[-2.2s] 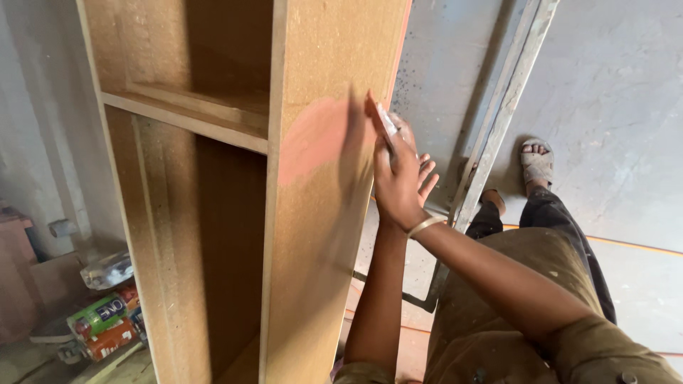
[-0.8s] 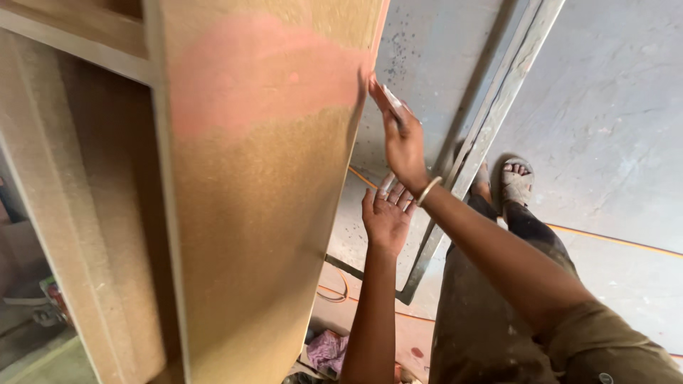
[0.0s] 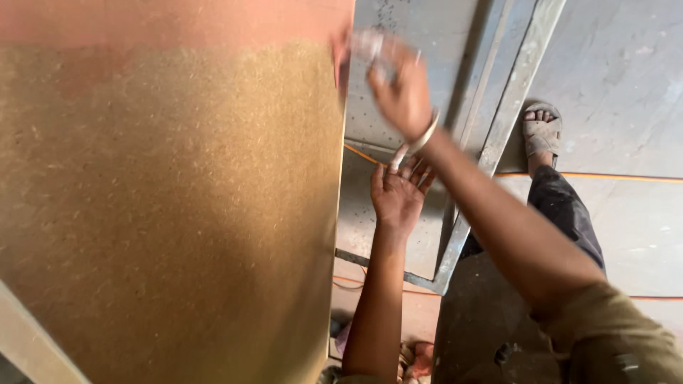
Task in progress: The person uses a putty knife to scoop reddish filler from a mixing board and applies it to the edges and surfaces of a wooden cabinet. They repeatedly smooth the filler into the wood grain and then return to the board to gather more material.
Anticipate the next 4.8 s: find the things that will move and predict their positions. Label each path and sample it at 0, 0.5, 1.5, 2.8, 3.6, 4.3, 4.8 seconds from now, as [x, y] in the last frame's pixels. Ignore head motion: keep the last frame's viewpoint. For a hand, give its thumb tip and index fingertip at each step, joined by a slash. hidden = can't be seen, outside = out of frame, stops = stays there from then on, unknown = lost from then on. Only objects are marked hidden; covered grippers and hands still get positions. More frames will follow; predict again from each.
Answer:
putty knife with reddish filler: [361, 45] [336, 86] [289, 155] [332, 92] [210, 266] [270, 157] [308, 111]
left hand: [378, 165]/[403, 149] [383, 153]/[409, 137] [374, 163]/[404, 144] [360, 162]/[394, 148] [364, 165]/[400, 145] [363, 178]/[396, 161] [371, 184]/[399, 169]
right hand: [370, 70]/[345, 46] [337, 119]/[327, 83] [315, 185]/[296, 143] [342, 107]/[336, 106] [256, 287]/[212, 264] [304, 199]/[271, 155] [321, 155]/[303, 116]

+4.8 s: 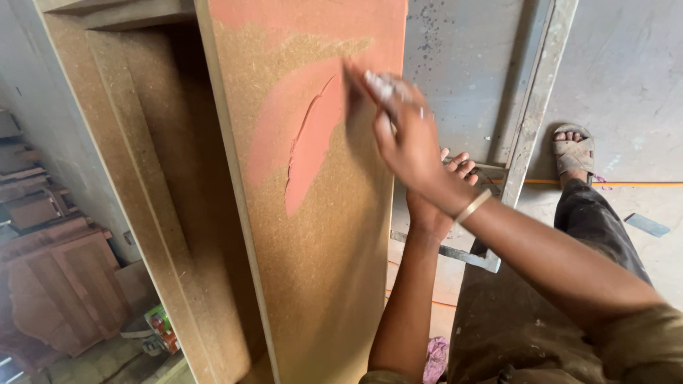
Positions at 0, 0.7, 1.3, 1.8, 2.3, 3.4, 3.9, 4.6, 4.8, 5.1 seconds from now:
putty knife with reddish filler: [372, 86] [381, 124] [351, 129] [360, 217] [419, 62] [416, 113] [421, 75] [405, 132] [408, 172] [413, 108]
left hand: [421, 164]/[446, 153] [425, 168]/[447, 155] [416, 178]/[445, 163] [419, 185]/[443, 166] [411, 169]/[438, 155] [417, 165]/[444, 146] [413, 183]/[425, 173] [421, 94]/[414, 92] [420, 91]/[424, 73] [409, 89]/[401, 87]
right hand: [382, 120]/[369, 91] [393, 147]/[371, 121] [369, 161]/[347, 129] [371, 233]/[352, 218] [421, 83]/[414, 69] [421, 124]/[411, 112] [428, 99]/[414, 74] [405, 154]/[405, 135] [410, 182]/[405, 168] [412, 124]/[402, 108]

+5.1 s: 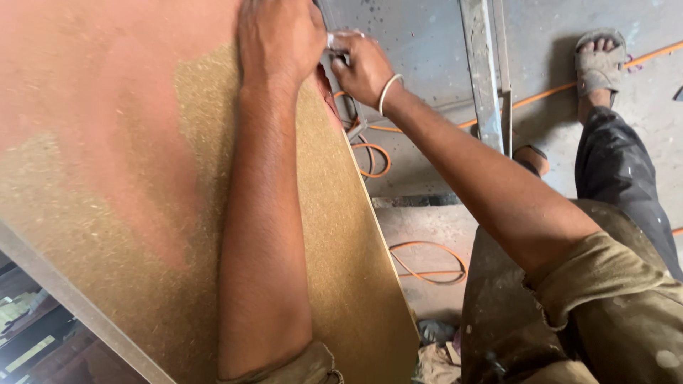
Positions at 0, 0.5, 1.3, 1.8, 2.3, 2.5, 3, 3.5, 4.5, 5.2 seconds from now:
putty knife with reddish filler: [335, 45] [348, 75] [359, 156] [350, 168] [356, 156] [371, 212] [368, 167] [378, 193] [392, 164] [375, 208]
left hand: [308, 14]/[300, 18] [309, 24]/[305, 23] [322, 22]/[312, 30] [339, 55]/[334, 47] [350, 60]/[342, 56] [351, 63]/[342, 57] [359, 82]/[354, 65] [357, 82]/[356, 68] [358, 83]/[356, 67] [369, 85]/[364, 66]
right hand: [342, 65]/[323, 50] [364, 94]/[349, 68] [361, 155]/[343, 150] [348, 193]/[352, 181] [368, 169]/[353, 156] [384, 221]/[375, 210] [370, 168]/[382, 175] [382, 200]/[388, 207] [396, 164]/[392, 164] [389, 212]/[380, 205]

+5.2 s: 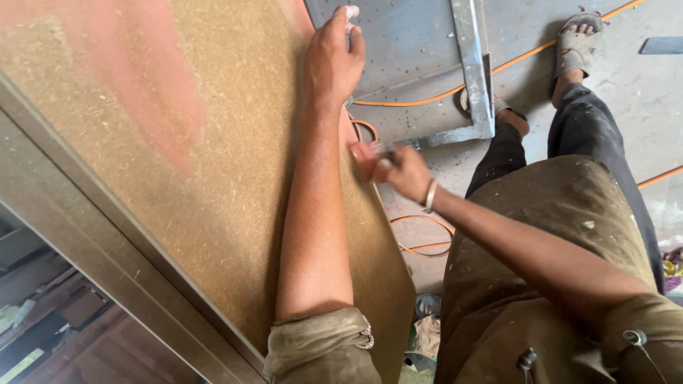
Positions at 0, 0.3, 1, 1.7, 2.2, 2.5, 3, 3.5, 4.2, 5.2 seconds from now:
putty knife with reddish filler: [369, 159] [382, 146] [363, 64] [414, 60] outside hidden hidden hidden hidden outside
left hand: [357, 27]/[352, 8] [357, 24]/[354, 8] outside outside outside outside unknown
right hand: [383, 161]/[374, 156] [390, 152]/[387, 158] [367, 71]/[355, 59] [426, 58]/[416, 64] unknown

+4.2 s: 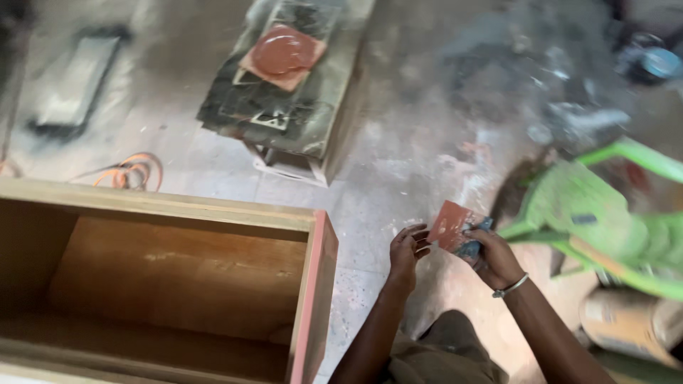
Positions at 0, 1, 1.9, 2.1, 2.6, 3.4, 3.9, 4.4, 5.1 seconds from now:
putty knife with reddish filler: [459, 230] [324, 56] [309, 57] [308, 61] [310, 52] [316, 59] [310, 60] [320, 79] outside
left hand: [413, 240]/[424, 227] [329, 99]/[331, 95] [315, 95]/[314, 92] [319, 94]/[318, 91] [323, 89]/[320, 87] [326, 91]/[323, 89] [327, 96]/[324, 95] [351, 161]/[344, 157] outside
right hand: [471, 231]/[464, 228] [331, 52]/[328, 52] [318, 55]/[310, 59] [313, 58]/[306, 59] [316, 49]/[312, 52] [323, 53]/[312, 58] [314, 56]/[311, 59] [329, 72]/[314, 78] outside

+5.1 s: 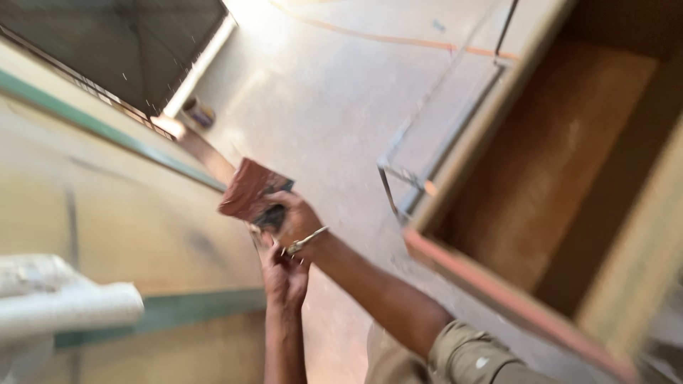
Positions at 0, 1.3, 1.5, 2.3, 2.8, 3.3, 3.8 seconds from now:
putty knife with reddish filler: [256, 195] outside outside outside outside outside outside
left hand: [281, 244]/[288, 236] outside outside outside outside outside outside
right hand: [266, 206]/[259, 198] outside outside outside outside outside outside

